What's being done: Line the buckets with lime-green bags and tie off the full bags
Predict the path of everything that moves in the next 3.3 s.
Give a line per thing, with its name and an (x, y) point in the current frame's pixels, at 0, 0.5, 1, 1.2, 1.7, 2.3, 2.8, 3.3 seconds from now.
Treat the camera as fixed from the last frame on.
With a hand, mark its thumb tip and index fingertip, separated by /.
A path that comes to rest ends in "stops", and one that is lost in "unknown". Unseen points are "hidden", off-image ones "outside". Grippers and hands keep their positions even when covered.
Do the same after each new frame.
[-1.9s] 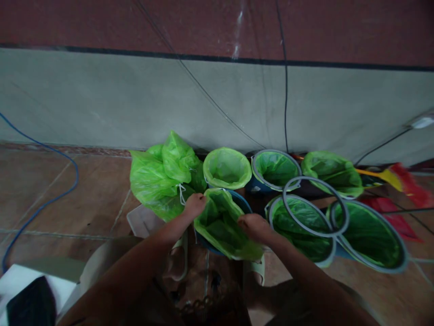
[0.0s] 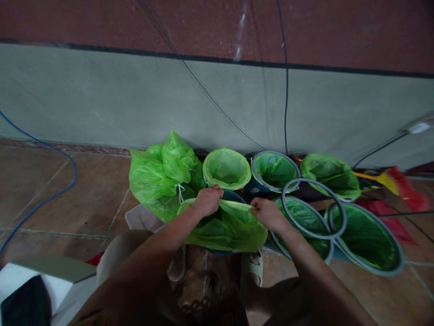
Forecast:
left hand: (216, 201)/(221, 201) (222, 203)/(225, 205) (214, 202)/(219, 200) (219, 203)/(221, 202) (231, 206)/(220, 208) (219, 203)/(221, 205) (222, 210)/(221, 204) (214, 199)/(216, 199)
right hand: (253, 210)/(251, 210) (237, 209)/(233, 204) (252, 202)/(248, 202) (250, 205)/(244, 198) (245, 203)/(242, 203) (239, 206)/(238, 206) (241, 198)/(241, 205) (246, 194)/(244, 200)

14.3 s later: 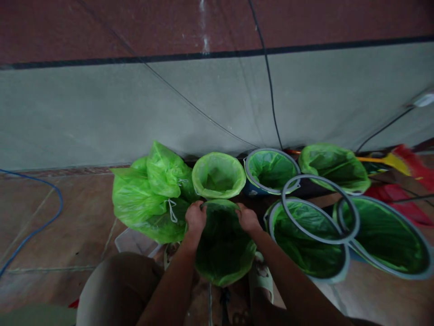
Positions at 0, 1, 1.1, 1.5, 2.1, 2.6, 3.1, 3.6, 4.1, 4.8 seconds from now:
lime-green plastic bag: (223, 243) (217, 248) (217, 248) (217, 249) (221, 251) (220, 250) (217, 250) (215, 257) stops
gray plastic bucket ring: (320, 209) (320, 209) (320, 209) (320, 209) (320, 209) (320, 209) (320, 209) (318, 204) (219, 258) (220, 245)
left hand: (204, 207)/(202, 205) (214, 216)/(216, 218) unknown
right hand: (238, 210)/(235, 208) (233, 206)/(229, 205) (231, 211)/(227, 208) (230, 210)/(229, 204) (223, 211)/(219, 209) (228, 206)/(223, 204) (261, 208)/(262, 208) (306, 222)/(311, 224) (255, 250)/(254, 246) (251, 237)/(252, 233)

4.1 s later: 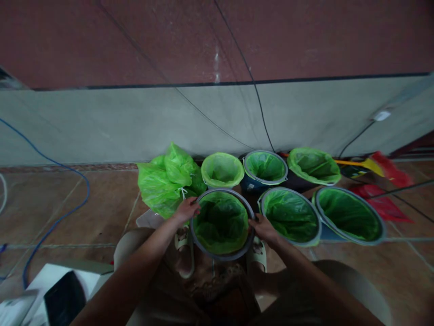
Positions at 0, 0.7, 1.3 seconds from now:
left hand: (201, 202)/(202, 201) (200, 203)/(202, 203) (195, 210)/(196, 206)

